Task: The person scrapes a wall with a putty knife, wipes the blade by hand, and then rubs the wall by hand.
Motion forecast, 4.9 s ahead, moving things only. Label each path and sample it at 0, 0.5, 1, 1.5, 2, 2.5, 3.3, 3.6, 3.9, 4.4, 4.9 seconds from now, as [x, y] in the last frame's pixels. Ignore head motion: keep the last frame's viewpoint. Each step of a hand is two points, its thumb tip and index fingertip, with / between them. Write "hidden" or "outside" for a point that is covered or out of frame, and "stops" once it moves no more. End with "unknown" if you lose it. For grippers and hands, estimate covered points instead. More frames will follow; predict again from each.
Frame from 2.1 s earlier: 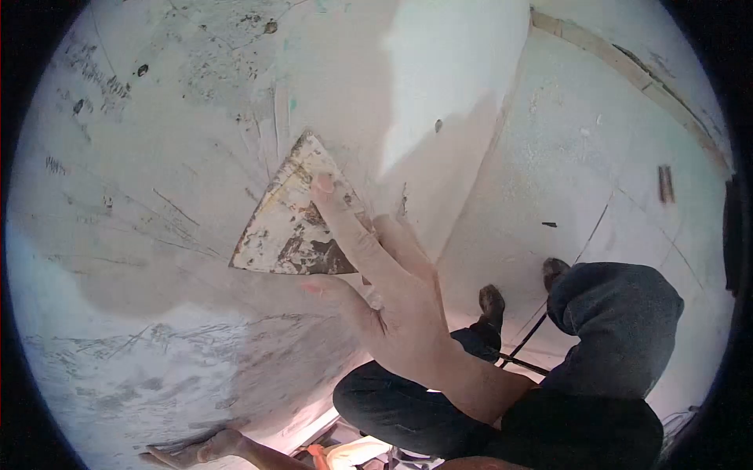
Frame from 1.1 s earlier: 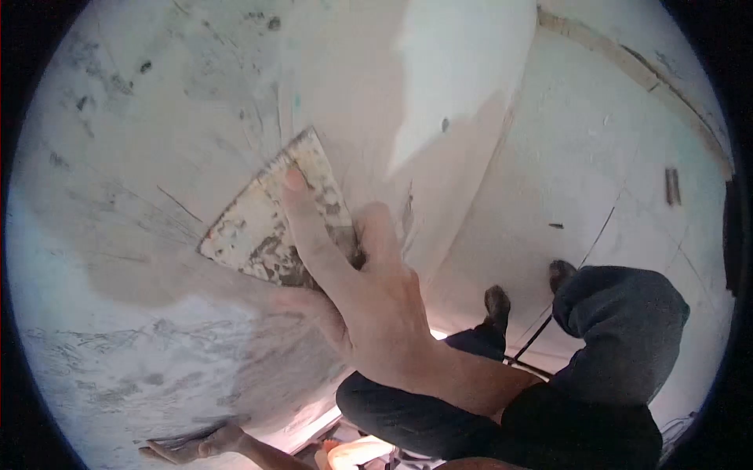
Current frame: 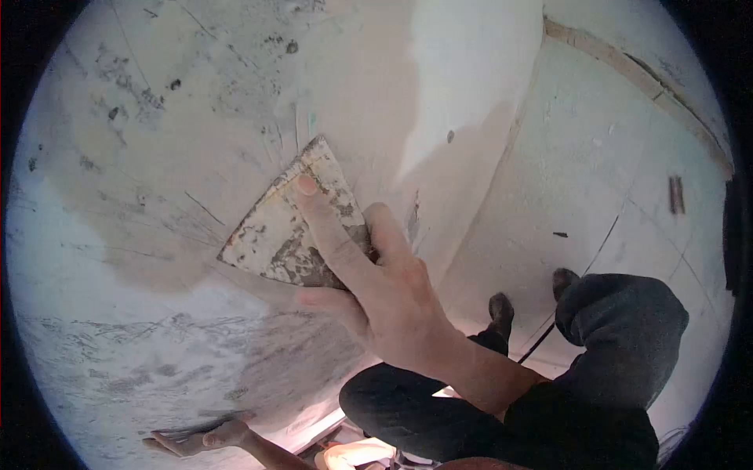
metal putty knife: [300, 228] [273, 237] [285, 204] [299, 199] [296, 222] [294, 247] [296, 219] [289, 211] [298, 239] [306, 227] [295, 211]
left hand: [212, 448]/[150, 429] [200, 436]/[167, 423] [209, 450]/[168, 435] [214, 457]/[159, 444] [218, 465]/[160, 451] [217, 464]/[160, 452] [221, 464]/[162, 450] [219, 463]/[162, 450] [221, 466]/[162, 449] [211, 453]/[163, 445] [216, 462]/[160, 449]
right hand: [297, 296]/[305, 177] [272, 310]/[256, 185] [283, 296]/[295, 148] [299, 297]/[313, 161] [292, 307]/[299, 164] [290, 315]/[302, 170] [293, 330]/[302, 174] [295, 309]/[299, 167] [291, 330]/[302, 178] [294, 312]/[325, 148] [291, 309]/[311, 144]

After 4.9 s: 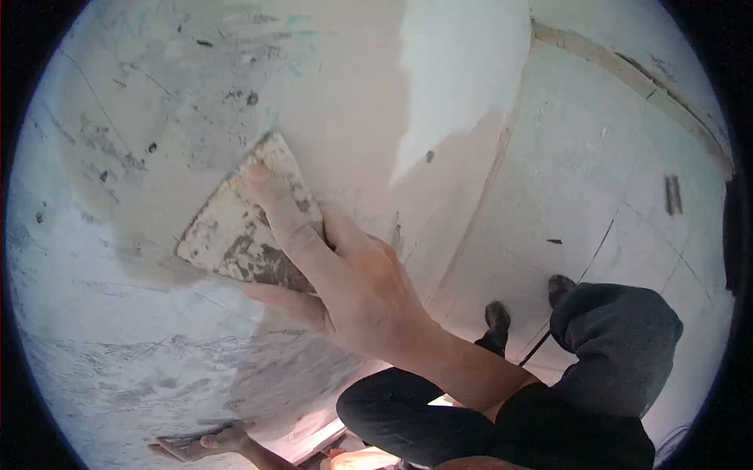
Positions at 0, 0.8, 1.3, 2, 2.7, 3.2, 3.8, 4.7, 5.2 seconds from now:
metal putty knife: [254, 226] [258, 230] [545, 376] outside outside outside [348, 450] [374, 396] [366, 423]
small reddish rectangular block: hidden hidden hidden hidden [447, 408] [450, 408] [416, 405] hidden hidden
left hand: [204, 446]/[156, 433] [204, 445]/[155, 435] [192, 430]/[148, 434] outside [467, 424]/[465, 425] [467, 400]/[465, 397] [388, 402]/[390, 397] [352, 381]/[367, 381] [343, 399]/[369, 396]
right hand: [256, 303]/[261, 174] [259, 289]/[270, 171] [584, 411]/[524, 345] outside outside outside [356, 432]/[360, 423] [367, 456]/[360, 429] [373, 453]/[365, 430]

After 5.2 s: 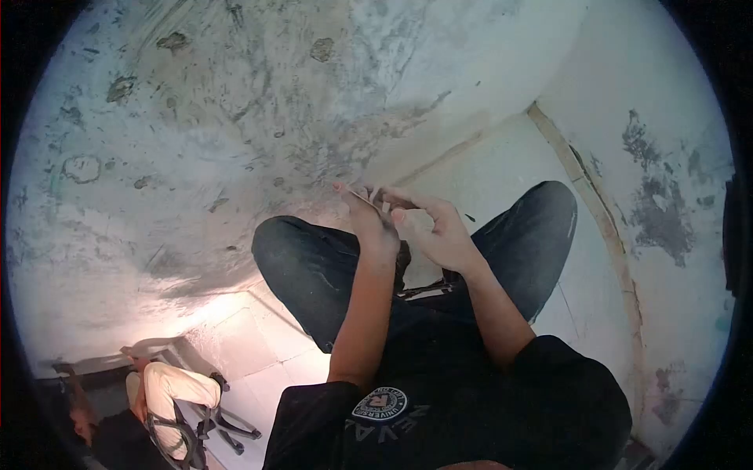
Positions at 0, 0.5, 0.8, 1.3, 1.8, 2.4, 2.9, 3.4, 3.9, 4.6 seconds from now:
metal putty knife: [369, 204] [419, 169] [443, 157] [463, 156] [444, 166] [478, 40] [494, 26] [486, 22] stops
left hand: [335, 187]/[371, 190] [480, 230]/[471, 177] [452, 192]/[422, 141] [446, 233]/[446, 208] [464, 160]/[447, 132] [395, 22]/outside unknown
right hand: [396, 216]/[390, 192] [458, 177]/[439, 173] [459, 166]/[441, 170] [486, 165]/[469, 169] [461, 174]/[444, 175] [465, 77]/[493, 49] [489, 35]/[505, 36] [475, 31]/[502, 30] stops

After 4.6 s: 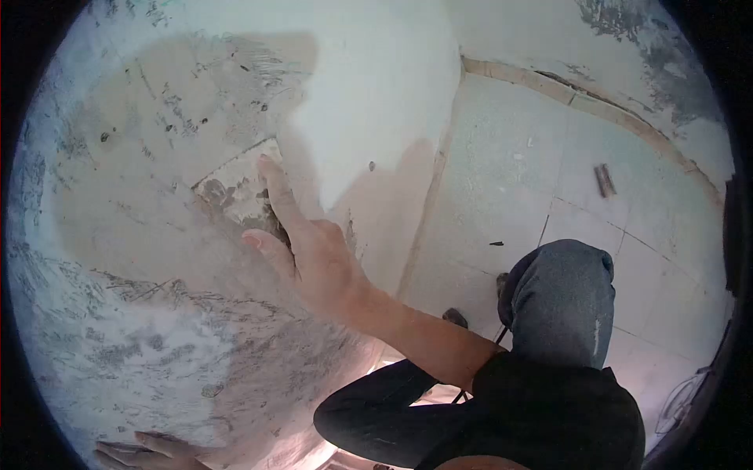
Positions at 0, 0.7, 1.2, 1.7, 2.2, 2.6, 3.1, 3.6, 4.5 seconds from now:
metal putty knife: [245, 192] [378, 136] [311, 352] [352, 424] [321, 402] [340, 403] [342, 412] [379, 257] [368, 238]
left hand: [138, 436]/[97, 444] [136, 438]/[97, 442] [172, 449]/[141, 451] [348, 410]/[350, 383] [298, 409]/[308, 391] [331, 404]/[330, 387] [318, 404]/[319, 392] [358, 362]/[340, 333] [363, 241]/[383, 244]
right hand: [256, 225]/[280, 149] [372, 162]/[378, 136] [319, 377]/[295, 344] [380, 460]/[371, 454] [351, 442]/[322, 423] [337, 412]/[331, 396] [356, 423]/[360, 414] [382, 280]/[385, 266] [369, 258]/[372, 237]

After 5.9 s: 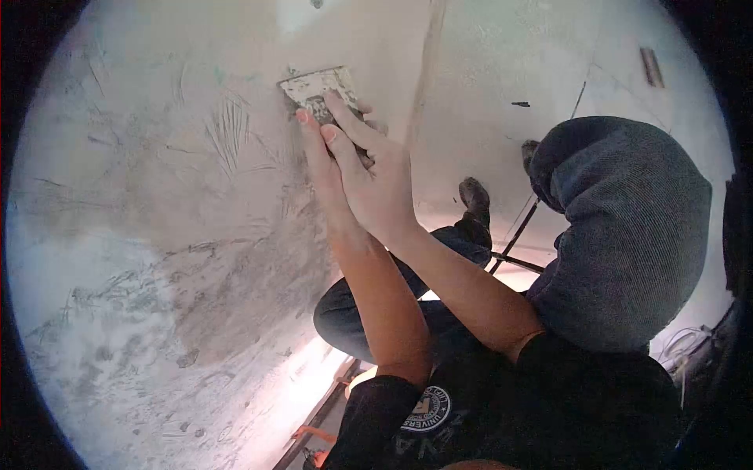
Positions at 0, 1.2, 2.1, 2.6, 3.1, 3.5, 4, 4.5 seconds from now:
metal putty knife: [322, 99] [301, 71] [302, 86] [304, 77] [294, 70] [299, 63] [302, 85] [303, 67]
left hand: [293, 110]/[357, 104] [281, 135]/[328, 101] [269, 112]/[328, 84] [265, 113]/[319, 77] unknown
right hand: [332, 133]/[333, 101] [304, 117]/[310, 78] [311, 115]/[309, 81] [305, 114]/[307, 79] [305, 108]/[302, 70] [311, 104]/[311, 65] [300, 123]/[305, 86] [315, 118]/[314, 79]

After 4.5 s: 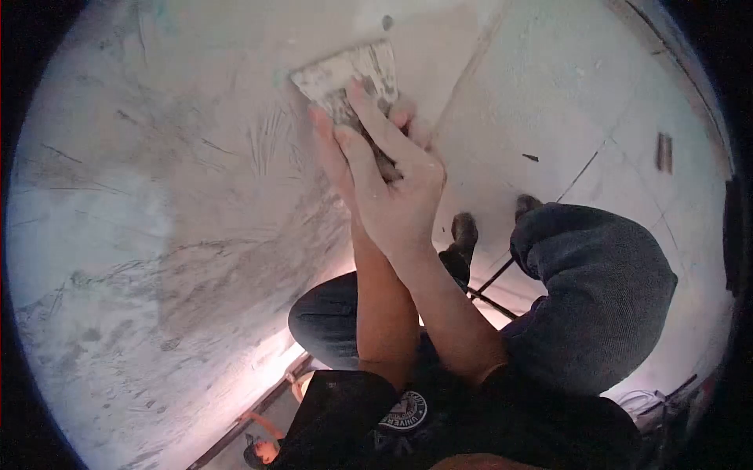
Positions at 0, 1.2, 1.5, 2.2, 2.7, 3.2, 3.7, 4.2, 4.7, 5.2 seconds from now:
metal putty knife: [352, 89] [343, 102] [339, 85] [365, 121] [258, 348] [283, 322] [298, 306] [343, 285] [343, 290] [367, 254]
right hand: [349, 145]/[359, 106] [346, 145]/[354, 104] [341, 133]/[350, 93] [360, 168]/[342, 162] [278, 375]/[296, 352] [303, 347]/[304, 308] [317, 331]/[299, 291] [352, 312]/[334, 265] [346, 284]/[364, 278] [369, 262]/[368, 273]

